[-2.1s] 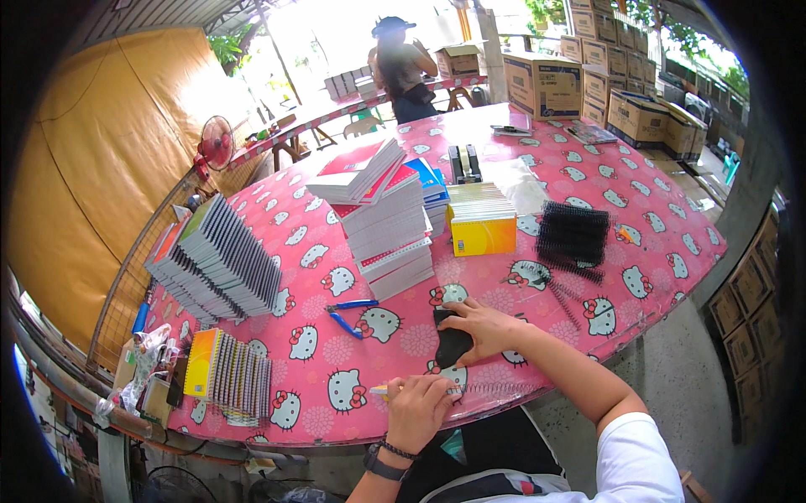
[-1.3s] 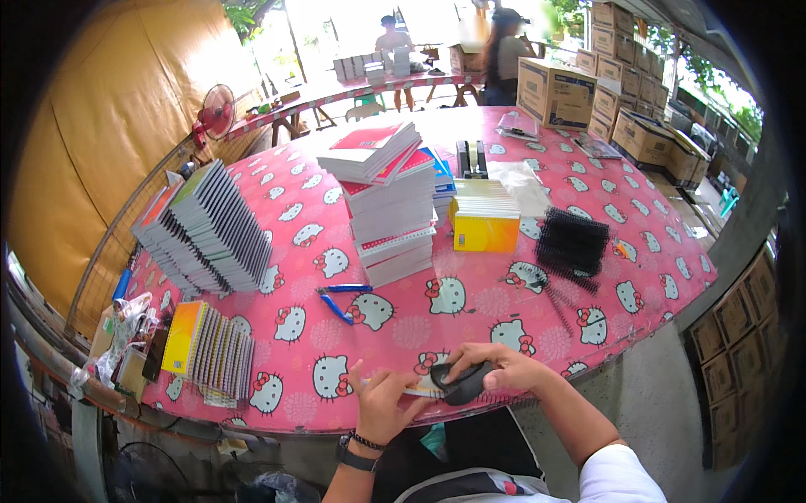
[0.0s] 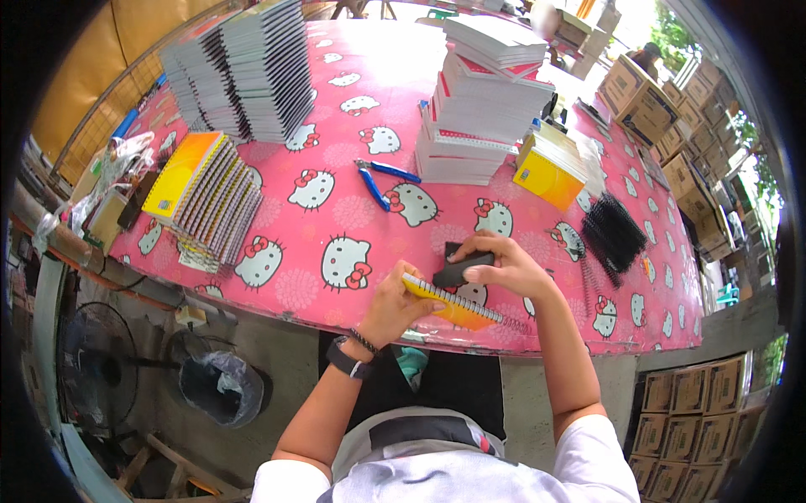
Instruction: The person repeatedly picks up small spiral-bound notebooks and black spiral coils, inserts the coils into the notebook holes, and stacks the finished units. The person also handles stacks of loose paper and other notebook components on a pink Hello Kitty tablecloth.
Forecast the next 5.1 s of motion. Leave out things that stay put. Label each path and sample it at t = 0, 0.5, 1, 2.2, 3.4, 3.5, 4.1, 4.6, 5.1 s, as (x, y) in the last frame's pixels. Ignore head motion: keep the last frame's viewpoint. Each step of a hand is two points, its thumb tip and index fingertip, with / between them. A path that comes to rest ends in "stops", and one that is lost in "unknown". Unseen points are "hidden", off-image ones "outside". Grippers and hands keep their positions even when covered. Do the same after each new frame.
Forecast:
black rubber pad: (461, 267) (456, 254) (497, 230) stops
small yellow notebook: (453, 308) (459, 310) (527, 310) (485, 337) (171, 173) (178, 167) (237, 127) stops
small yellow notebook: (548, 182) (548, 182) (548, 182) (548, 182) (548, 182) (548, 182) (543, 174) (453, 264) (473, 284)
black spiral coil: (474, 309) (455, 299) (476, 282) (460, 301) hidden hidden hidden hidden hidden
left hand: (440, 305)/(417, 283) (433, 302)/(410, 281) (454, 289)/(443, 278) (438, 310)/(429, 295) (151, 187)/(164, 173) (137, 198)/(143, 185) (222, 236)/(179, 220) (441, 262)/(434, 239) (451, 286)/(478, 268)
right hand: (464, 283)/(454, 266) (457, 275)/(454, 245) (462, 294)/(468, 267) (445, 312)/(457, 290) (234, 129)/(233, 117) (220, 142)/(228, 119) (559, 171)/(564, 164) (496, 268)/(501, 256) (498, 251)/(492, 247)

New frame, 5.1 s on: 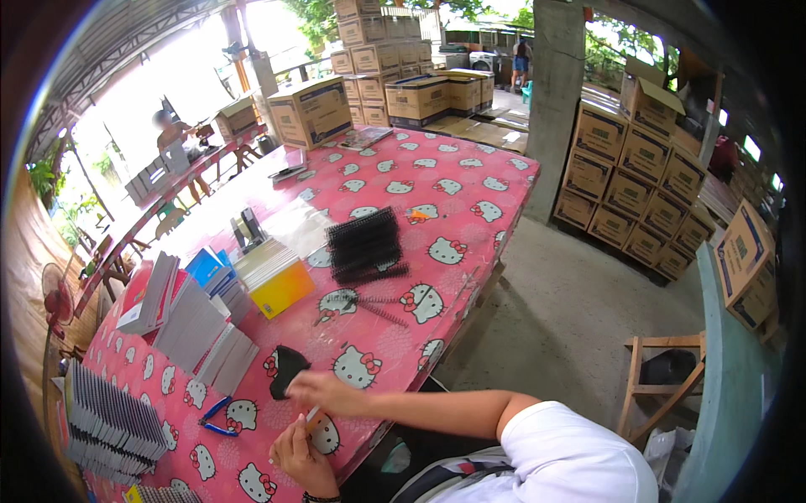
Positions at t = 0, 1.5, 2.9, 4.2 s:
black rubber pad: (287, 370) (287, 370) (294, 379) (317, 411)
small yellow notebook: (311, 421) (300, 427) (309, 442) (307, 441)
black spiral coil: hidden (327, 392) (358, 413) (338, 420)
left hand: (303, 438)/(295, 416) (312, 427)/(302, 419) (328, 437)/(309, 435) (314, 444)/(284, 443)
right hand: (295, 389)/(294, 387) (336, 399)/(319, 392) (304, 398)/(290, 367) (314, 420)/(307, 416)

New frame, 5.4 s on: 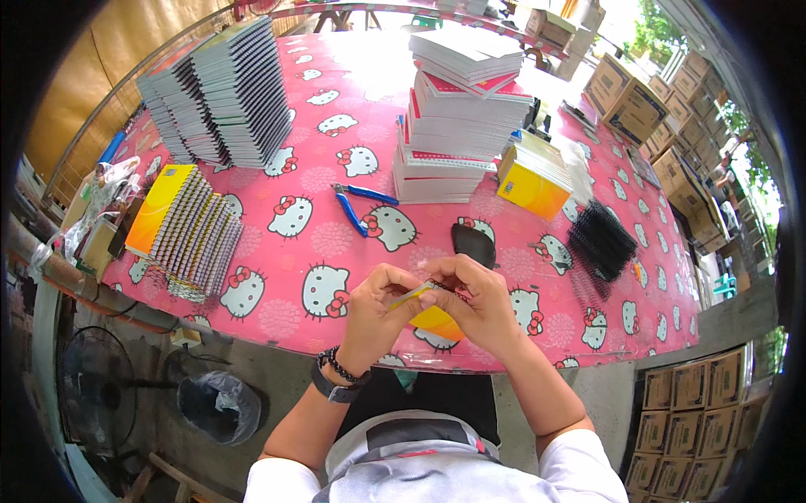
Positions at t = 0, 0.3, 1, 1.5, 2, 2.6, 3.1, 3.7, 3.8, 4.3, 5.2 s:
black rubber pad: (475, 244) (475, 244) (475, 244) (475, 244) (475, 244) (475, 244) (475, 244) (475, 244) (475, 244) (475, 244) (468, 279)
small yellow notebook: (433, 316) (412, 320) (135, 195) (170, 204) (153, 207) stops
small yellow notebook: (533, 192) (533, 192) (533, 192) (533, 192) (523, 189) (449, 304) (457, 309) (454, 308) (455, 308) (450, 314) (434, 341)
black spiral coil: (443, 288) (421, 296) (115, 188) hidden hidden hidden hidden hidden hidden hidden hidden
black spiral coil: hidden hidden hidden hidden hidden hidden (560, 268) (507, 305) (506, 305) (500, 318) (480, 357)
left hand: (427, 299)/(415, 283) (407, 305)/(392, 293) (115, 228)/(107, 217) (131, 224)/(127, 211) (142, 285)/(126, 271) (428, 310)/(418, 280) (447, 315)/(470, 301) (444, 311)/(462, 299) (445, 310)/(460, 299) (457, 322)/(466, 307) (447, 349)/(443, 330)
right hand: (422, 297)/(428, 277) (405, 303)/(409, 286) (203, 149)/(210, 122) (189, 174)/(197, 157) (544, 188)/(547, 177) (483, 302)/(488, 287) (545, 263)/(548, 260) (506, 311)/(499, 294) (504, 312)/(500, 296) (494, 326)/(487, 295) (467, 311)/(459, 270)

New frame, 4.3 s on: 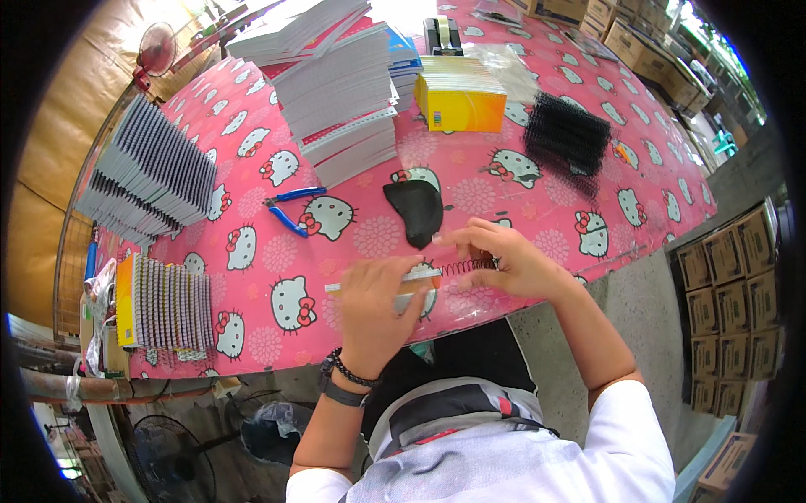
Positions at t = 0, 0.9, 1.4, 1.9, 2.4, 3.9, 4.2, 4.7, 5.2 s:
black rubber pad: (417, 207) (424, 235) (433, 279) (426, 269) (417, 256) (409, 209) stops
small yellow notebook: (409, 282) (408, 313) (398, 311) (370, 298) (406, 295) (366, 301) (336, 320) (275, 342) (137, 316)
black spiral coil: (466, 267) (463, 313) (460, 316) (444, 315) (447, 294) (364, 297) (337, 301) (279, 332) (154, 290)
left hand: (421, 287)/(421, 269) (425, 317)/(411, 300) (406, 315)/(393, 303) (393, 296)/(328, 259) (396, 299)/(369, 288) (368, 304)/(344, 286) (337, 310)/(316, 307) (285, 340)/(268, 340) (154, 343)/(141, 331)
right hand: (463, 277)/(440, 247) (433, 269)/(413, 228) (434, 311)/(424, 280) (428, 296)/(419, 268) (413, 288)/(412, 258) (345, 319)/(327, 292) (318, 320)/(309, 297) (265, 355)/(253, 334) (106, 256)/(103, 247)

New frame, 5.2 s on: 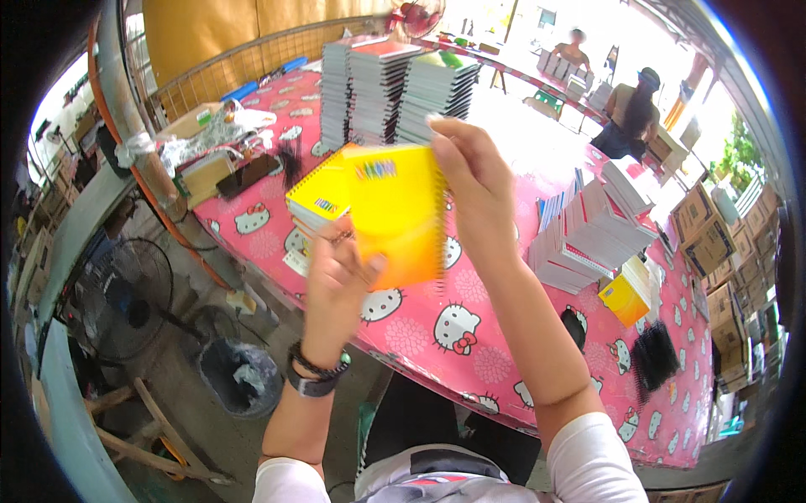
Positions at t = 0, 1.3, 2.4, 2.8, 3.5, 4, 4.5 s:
black rubber pad: (573, 328) (573, 328) (573, 328) (573, 328) (573, 328) (552, 337) (570, 386)
small yellow notebook: (395, 216) (344, 176) stops
small yellow notebook: (623, 301) (585, 318) (538, 374) (533, 373) (500, 354) (500, 359) (507, 387)
black spiral coil: hidden hidden (628, 368) (592, 375) (568, 401) (566, 419) (549, 413)
left hand: (375, 250)/(347, 218) (545, 347)/(549, 312) (537, 376)/(563, 363) (536, 377)/(558, 367) (546, 396)/(555, 382) (538, 402)/(545, 393) (520, 398)/(527, 385)
right hand: (433, 146)/(427, 134) (606, 331)/(611, 325) (621, 370)/(629, 355) (584, 378)/(588, 364) (567, 393)/(567, 367) (540, 364)/(547, 322) (563, 409)/(551, 382)

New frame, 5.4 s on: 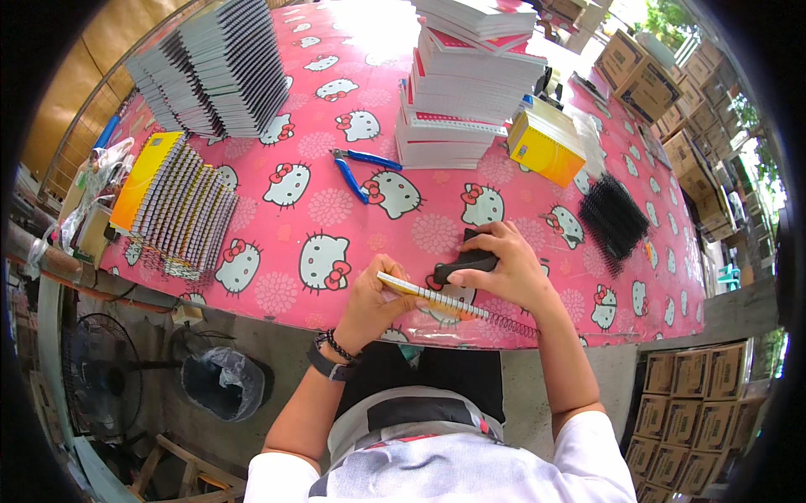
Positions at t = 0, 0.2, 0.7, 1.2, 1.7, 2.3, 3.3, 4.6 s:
black rubber pad: (466, 262) (454, 263) (459, 228) stops
small yellow notebook: (428, 298) (430, 299) (433, 299) (423, 283) (389, 286) (235, 269) (139, 178) (139, 178)
small yellow notebook: (547, 158) (547, 158) (547, 158) (547, 158) (547, 158) (547, 158) (547, 158) (425, 286)
black spiral coil: (481, 314) (471, 310) (457, 300) (419, 275) (397, 282) (226, 235) hidden hidden
left hand: (421, 305)/(399, 282) (421, 305)/(400, 283) (429, 301)/(404, 280) (423, 286)/(407, 265) (396, 287)/(381, 268) (215, 255)/(194, 239) (79, 250)/(72, 234) (442, 306)/(461, 284)
right hand: (462, 290)/(459, 263) (456, 301)/(442, 268) (445, 257)/(458, 212) (415, 290)/(413, 260) (371, 294)/(374, 263) (227, 230)/(205, 171) (349, 229)/(339, 209) (483, 263)/(480, 252)

